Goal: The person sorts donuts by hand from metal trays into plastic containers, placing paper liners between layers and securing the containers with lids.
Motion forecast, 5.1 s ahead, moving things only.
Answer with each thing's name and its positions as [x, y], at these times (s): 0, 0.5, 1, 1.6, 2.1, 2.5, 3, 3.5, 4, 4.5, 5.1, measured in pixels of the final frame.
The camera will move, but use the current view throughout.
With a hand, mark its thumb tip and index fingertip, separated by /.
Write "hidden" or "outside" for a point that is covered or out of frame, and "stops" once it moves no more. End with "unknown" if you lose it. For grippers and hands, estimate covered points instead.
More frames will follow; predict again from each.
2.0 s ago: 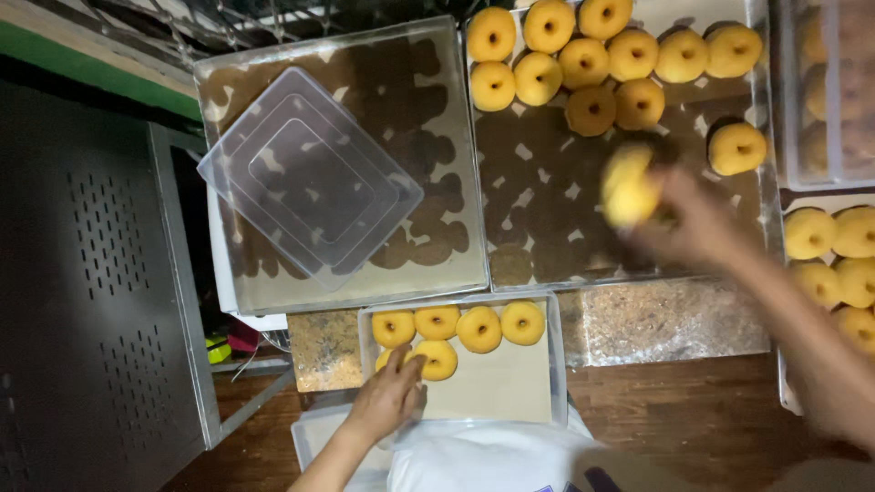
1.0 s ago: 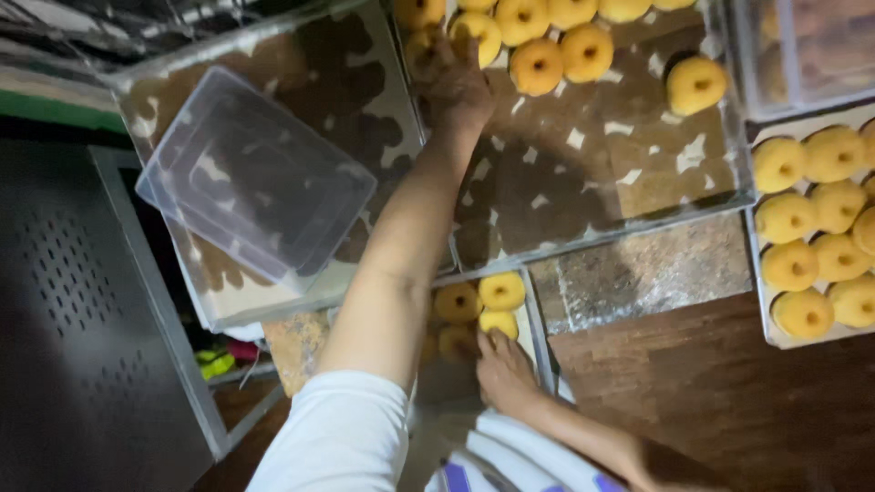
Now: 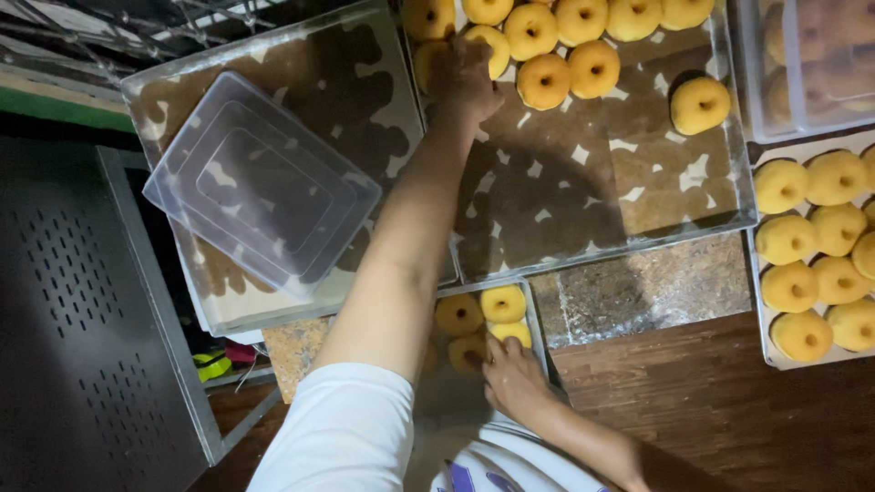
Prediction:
clear plastic lid: [261, 189] [261, 189] [261, 189] [256, 188] [263, 207] [332, 289] [439, 359] [442, 366] [444, 358] [444, 346] [567, 295]
clear plastic container of donuts: [465, 355] [465, 355] [465, 355] [415, 382] [432, 374] [432, 374] [432, 374] [432, 374] [442, 373] [442, 354] [565, 295]
pair of yellow donuts: [492, 343] [492, 343] [492, 343] [492, 343] [492, 343] [492, 343] [492, 343] [492, 343] [492, 343] [487, 340] [620, 286]
pair of yellow donuts: [468, 57] [478, 77] [416, 410] [418, 389] [418, 389] [418, 389] [418, 389] [418, 389] [418, 389] [420, 391] [492, 332]
left hand: [501, 96]/[491, 51] [502, 111]/[485, 84] [434, 457]/[431, 422] [318, 364]/[313, 349] [232, 283]/[215, 272] [200, 346]/[193, 314] [359, 314]/[350, 297] [359, 328]/[351, 313] [346, 342]/[328, 322] [360, 405]/[371, 394] [403, 457]/[350, 381]
right hand: [491, 397]/[495, 378] [482, 391]/[469, 361] [451, 304]/[452, 289] [339, 205]/[362, 190] [345, 248]/[359, 232] [459, 244]/[454, 179] [530, 316]/[534, 298] [530, 317]/[533, 302] [537, 330]/[539, 327] [530, 374]/[531, 362] [711, 370]/[677, 346]

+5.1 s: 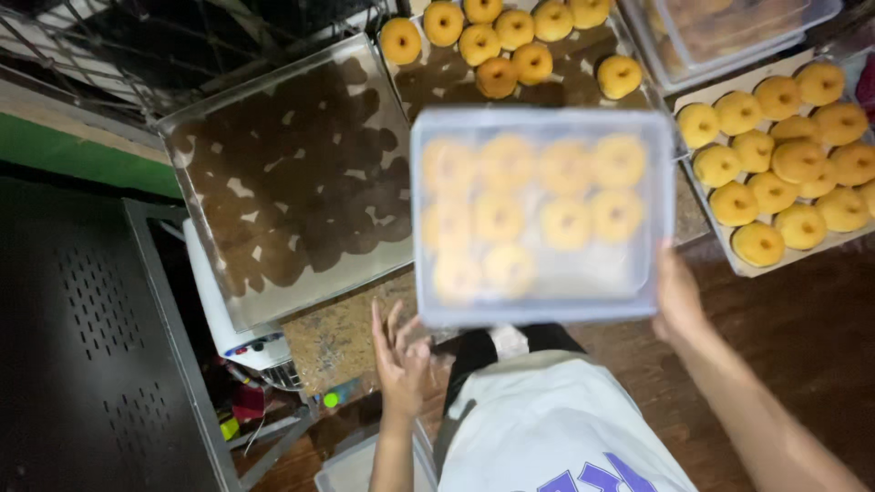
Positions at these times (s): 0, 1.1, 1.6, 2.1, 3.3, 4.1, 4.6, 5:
clear plastic lid: [541, 216] outside hidden hidden hidden hidden hidden hidden
clear plastic container of donuts: [541, 221] outside hidden hidden hidden hidden hidden hidden
left hand: [426, 351]/[371, 310] [511, 388]/[472, 379] [513, 361]/[473, 358] [533, 379]/[495, 373] [477, 466]/[464, 458] [469, 478]/[464, 478] stops
right hand: [668, 247]/[642, 248] [737, 12]/[754, 50] outside/[583, 5] unknown

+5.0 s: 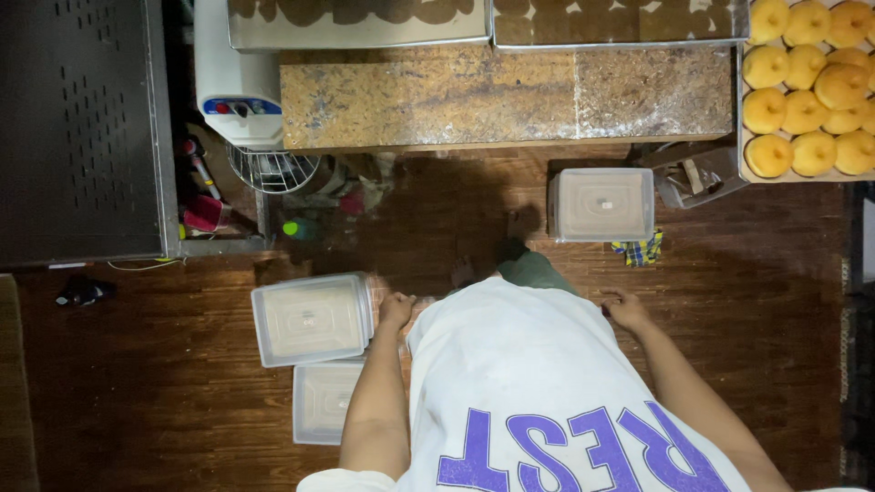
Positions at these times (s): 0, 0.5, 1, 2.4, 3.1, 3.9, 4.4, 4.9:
left hand: [420, 302]/[416, 306] [418, 313]/[412, 316] [417, 307]/[412, 309] [418, 307]/[411, 311] [419, 308]/[412, 311] [420, 309]/[410, 312] [424, 307]/[412, 310] [499, 293]/[484, 291]
right hand: [596, 306]/[592, 294] [596, 306]/[592, 294] [594, 303]/[589, 291] [590, 302]/[588, 291] [594, 301]/[588, 289] [593, 307]/[589, 296] [609, 314]/[607, 301] [650, 346]/[649, 337]

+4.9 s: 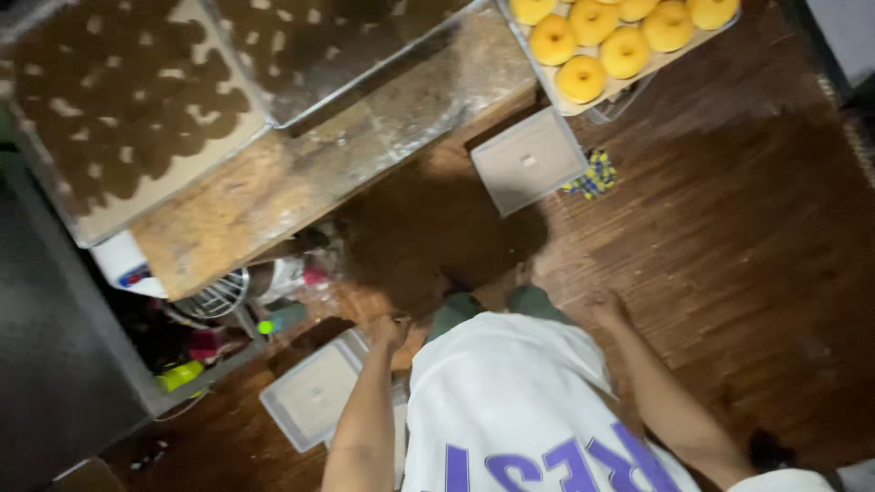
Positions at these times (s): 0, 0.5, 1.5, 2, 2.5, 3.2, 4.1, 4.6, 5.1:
clear plastic container with paper liner: [529, 163] [529, 163] [522, 196] [561, 187] [527, 202] [455, 232] [230, 115] [256, 125] [247, 109]
clear plastic lid with sticker: [530, 160] [530, 160] [523, 193] [562, 184] [521, 196] [412, 228] [109, 96] [38, 72] [389, 164]
lidded clear plastic container: hidden hidden hidden [490, 177] [517, 153] hidden hidden hidden hidden
left hand: [420, 320]/[411, 323] [498, 193]/[483, 188] [496, 178]/[488, 181] [463, 180]/[457, 186] [500, 175]/[494, 168] [331, 282]/[314, 265] [62, 188]/[66, 194] [18, 211]/[70, 190] [64, 181]/[39, 162]
right hand: [583, 301]/[583, 291] [559, 225]/[562, 228] [567, 191]/[559, 197] [579, 180]/[583, 180] unknown

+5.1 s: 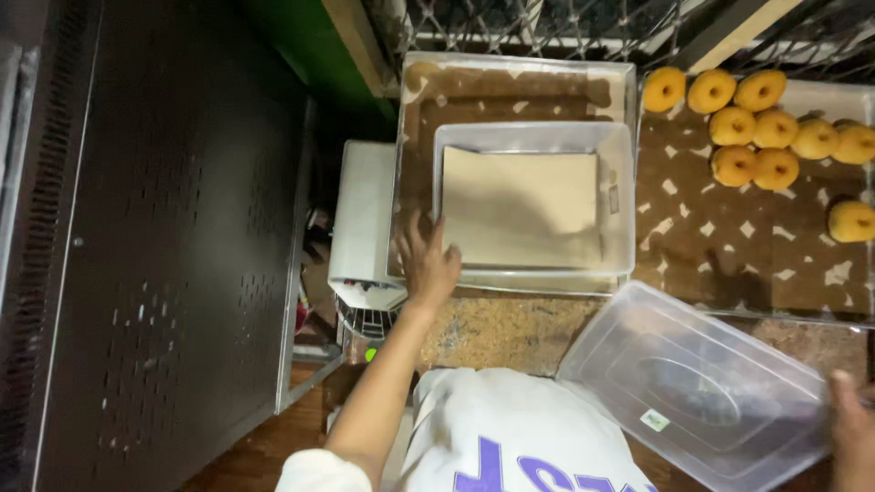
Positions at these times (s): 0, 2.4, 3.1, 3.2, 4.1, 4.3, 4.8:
clear plastic lid with sticker: [694, 394] [686, 213] stops
blue tray of donuts: hidden outside outside outside outside [409, 288] [766, 391]
pair of golden donuts: hidden outside outside outside outside [434, 451] [719, 456]
pair of golden and browned donuts: hidden outside outside outside outside [319, 342] [730, 376]
left hand: [456, 254]/[448, 224] [228, 438]/[225, 437] outside outside outside [280, 338]/[233, 303] [693, 359]/[687, 321]
right hand: [843, 373]/[843, 393] [692, 245]/[692, 240] outside outside unknown

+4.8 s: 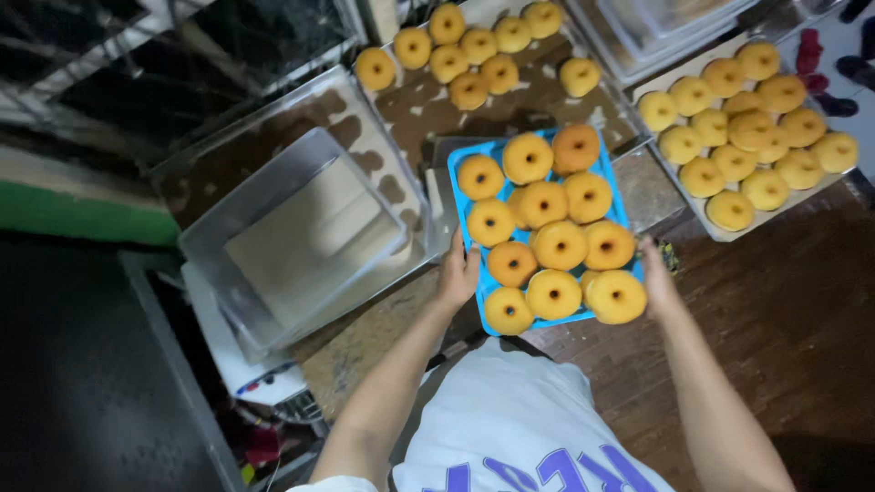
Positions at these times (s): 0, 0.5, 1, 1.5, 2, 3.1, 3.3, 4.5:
blue tray of donuts: [543, 230] [535, 205] [523, 193] stops
pair of golden donuts: [533, 302] [527, 269] [523, 254] [516, 259] [434, 235] [298, 289] [306, 290] [309, 285]
pair of golden and browned donuts: [498, 238] [497, 212] [484, 205] [484, 205] [484, 205] [470, 206] [467, 200] [338, 246]
left hand: [474, 245]/[459, 219] [475, 229]/[466, 217] [533, 300]/[532, 266] [542, 300]/[536, 262] [457, 274]/[431, 237] [325, 283]/[320, 262] [332, 284]/[322, 272] [312, 282]/[311, 275]
right hand: [646, 230]/[623, 242] [612, 233]/[610, 227] [598, 231]/[613, 213] [575, 263]/[600, 231] [526, 260]/[534, 227] [446, 219]/[480, 190] [436, 219]/[475, 192] [338, 250]/[354, 247]

